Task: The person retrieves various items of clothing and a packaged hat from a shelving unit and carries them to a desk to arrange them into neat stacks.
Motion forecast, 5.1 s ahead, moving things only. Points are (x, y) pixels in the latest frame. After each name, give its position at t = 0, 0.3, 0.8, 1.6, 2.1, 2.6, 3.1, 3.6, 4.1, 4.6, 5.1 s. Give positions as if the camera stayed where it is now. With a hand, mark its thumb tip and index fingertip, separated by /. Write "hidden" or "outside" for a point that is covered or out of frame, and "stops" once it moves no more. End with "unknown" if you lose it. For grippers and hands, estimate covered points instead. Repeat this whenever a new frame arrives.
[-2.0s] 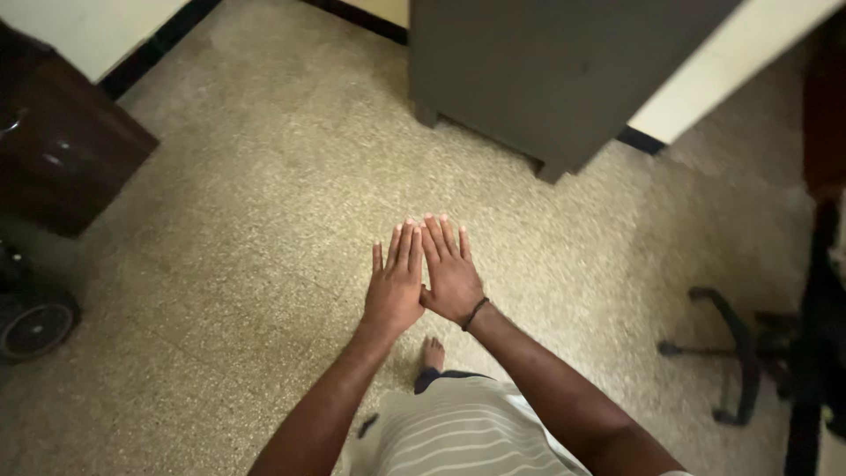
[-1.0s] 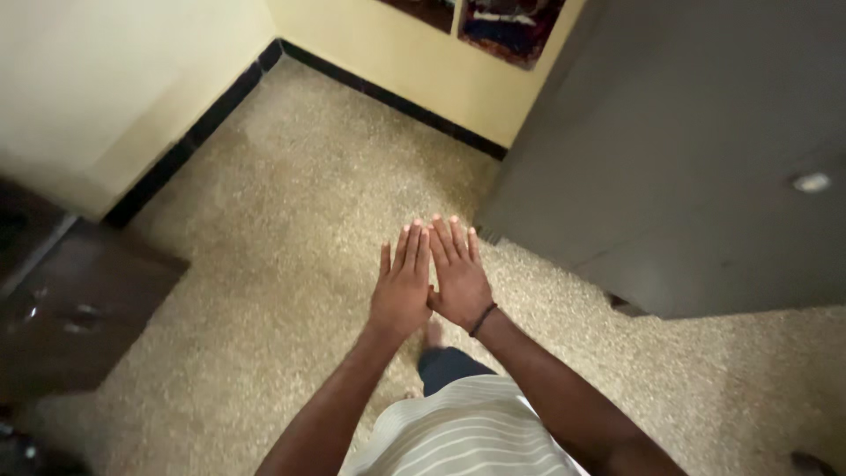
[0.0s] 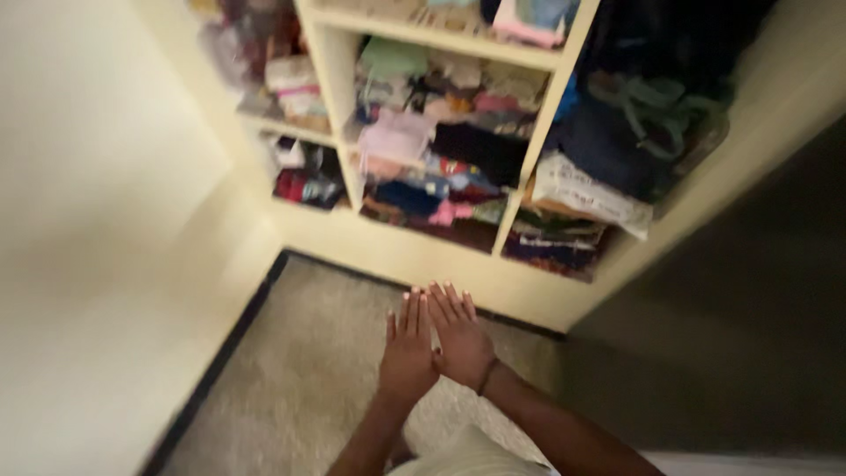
small light blue cloth: hidden (460, 1) (460, 1) (460, 1) outside outside outside outside outside outside outside
left hand: (435, 351)/(420, 298) (407, 247)/(407, 193) (417, 48)/outside outside outside outside outside outside outside outside outside
right hand: (436, 351)/(428, 292) (407, 246)/(416, 191) (428, 28)/outside outside outside outside outside outside outside outside outside

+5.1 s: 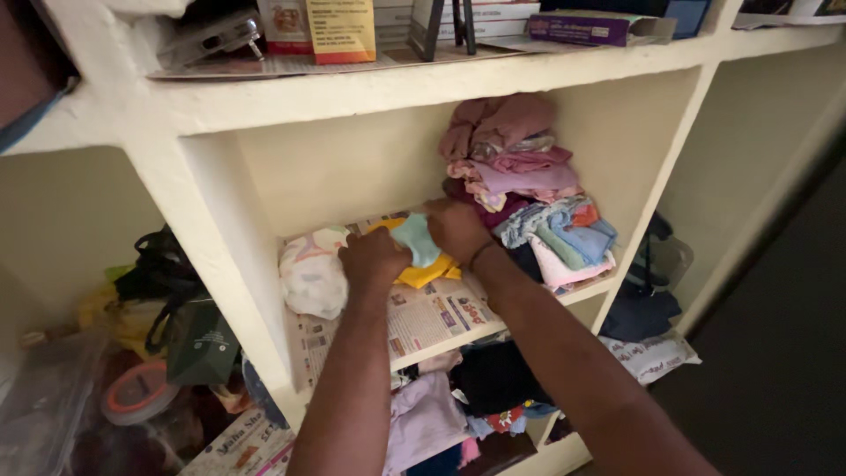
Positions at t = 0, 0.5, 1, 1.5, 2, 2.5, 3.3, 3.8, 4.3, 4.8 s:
yellow folded cloth: (418, 268) (418, 268) (422, 268) (423, 244) (415, 207) (418, 224) (410, 226) (411, 221) (426, 234) (425, 235)
small light blue cloth: (415, 239) (417, 248) (413, 251) (416, 234) (421, 194) (425, 221) (415, 217) (416, 215) (432, 222) (433, 224)
dusty pink garment: (498, 124) (498, 124) (498, 124) (498, 124) (498, 124) (498, 124) (498, 124) (498, 124) (500, 122) (481, 128)
left hand: (405, 255)/(387, 245) (387, 242)/(377, 235) (384, 228)/(378, 221) (403, 228)/(375, 192) (358, 194)/(406, 191) (410, 218)/(416, 211) (409, 223)/(416, 215) (404, 219)/(415, 215) (411, 221)/(420, 218) (412, 225)/(418, 221)
right hand: (433, 220)/(424, 213) (430, 209)/(420, 201) (419, 257)/(440, 244) (419, 243)/(409, 224) (434, 204)/(427, 174) (433, 215)/(438, 170) (422, 210)/(437, 180) (442, 193)/(441, 158) (524, 139)/(524, 109) (507, 124)/(513, 100)

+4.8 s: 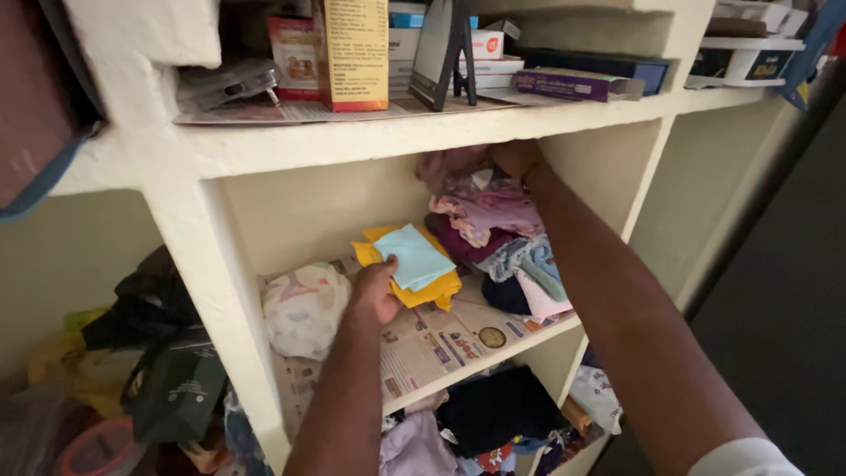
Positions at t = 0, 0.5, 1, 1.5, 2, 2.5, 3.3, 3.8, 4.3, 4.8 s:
yellow folded cloth: (408, 268) (369, 272) (352, 257) (391, 268) outside outside outside outside outside outside
dusty pink garment: (459, 165) (379, 235) (406, 241) (472, 282) outside outside outside outside outside outside
left hand: (394, 258)/(399, 254) (344, 236)/(383, 229) (399, 263)/(407, 256) (428, 305)/(445, 295) outside outside outside outside outside outside
right hand: (482, 162)/(487, 140) (417, 295)/(397, 251) (456, 221)/(458, 186) (524, 286)/(546, 233) outside outside outside outside outside outside

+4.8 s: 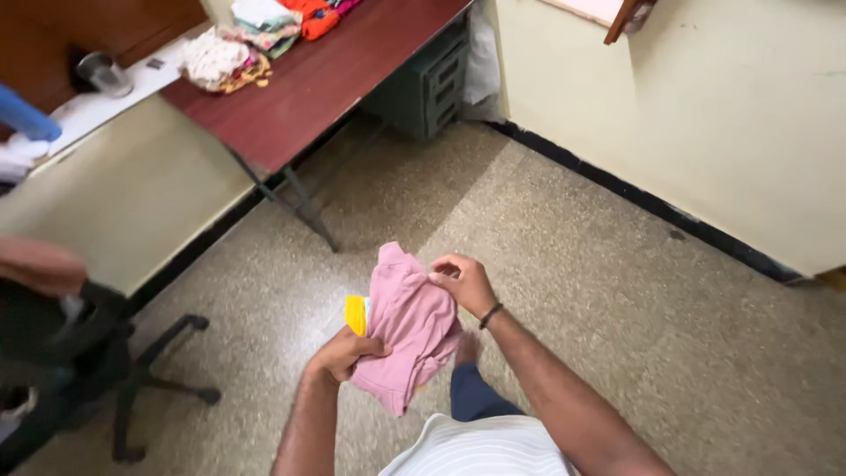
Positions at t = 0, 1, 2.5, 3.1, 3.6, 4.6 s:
yellow folded cloth: (356, 316) outside outside stops
dusty pink garment: (406, 328) (359, 73) (242, 89) (244, 96) (234, 83) (220, 49)
left hand: (386, 351)/(396, 326) (350, 93)/(356, 92) (254, 90)/(231, 83) (243, 99)/(223, 91) (224, 104)/(220, 95) (229, 91)/(252, 91)
right hand: (433, 278)/(435, 269) (367, 25)/(359, 38) (251, 100)/(239, 86) (259, 94)/(244, 82) (247, 76)/(243, 74) outside

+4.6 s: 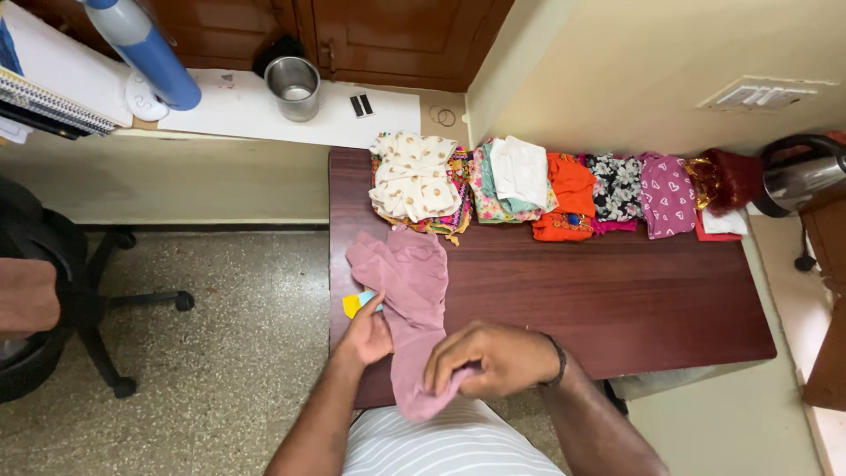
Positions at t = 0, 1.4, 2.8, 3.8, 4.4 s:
dusty pink garment: (411, 307) (418, 320) (410, 291) (408, 293) (430, 295)
left hand: (383, 290)/(411, 295) (401, 269)/(389, 245) (405, 327)/(414, 307) (369, 268)/(410, 253) (369, 265)/(421, 257)
right hand: (461, 389)/(439, 390) (449, 428)/(433, 425) (425, 373)/(413, 341) (411, 347)/(398, 319) (465, 279)/(458, 261)

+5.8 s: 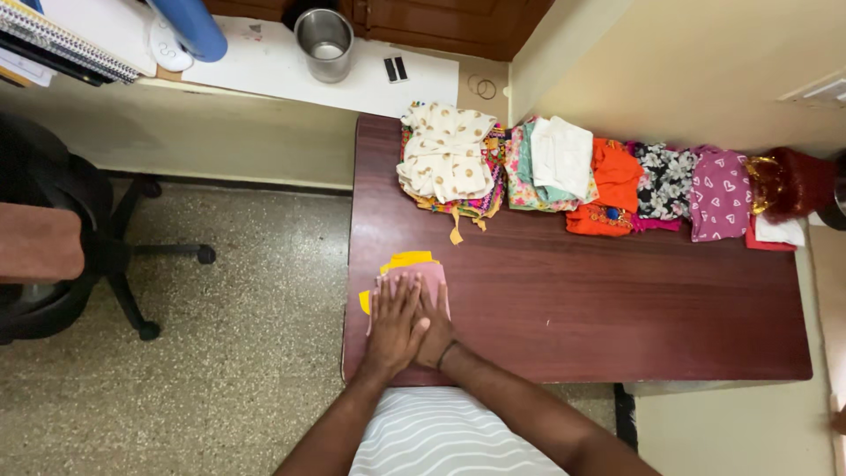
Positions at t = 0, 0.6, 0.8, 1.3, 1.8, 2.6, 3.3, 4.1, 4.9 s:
yellow folded cloth: (394, 274) (397, 239) (398, 232) (397, 290) (397, 290) hidden hidden hidden hidden
dusty pink garment: (415, 291) (414, 259) (412, 252) (407, 268) (407, 268) hidden hidden hidden hidden
left hand: (426, 321)/(414, 282) (421, 288)/(416, 250) (417, 280)/(413, 244) (414, 402)/(414, 357) outside outside unknown
right hand: (393, 334)/(391, 288) (388, 297)/(384, 253) (381, 293)/(385, 247) (416, 402)/(424, 348) outside outside unknown

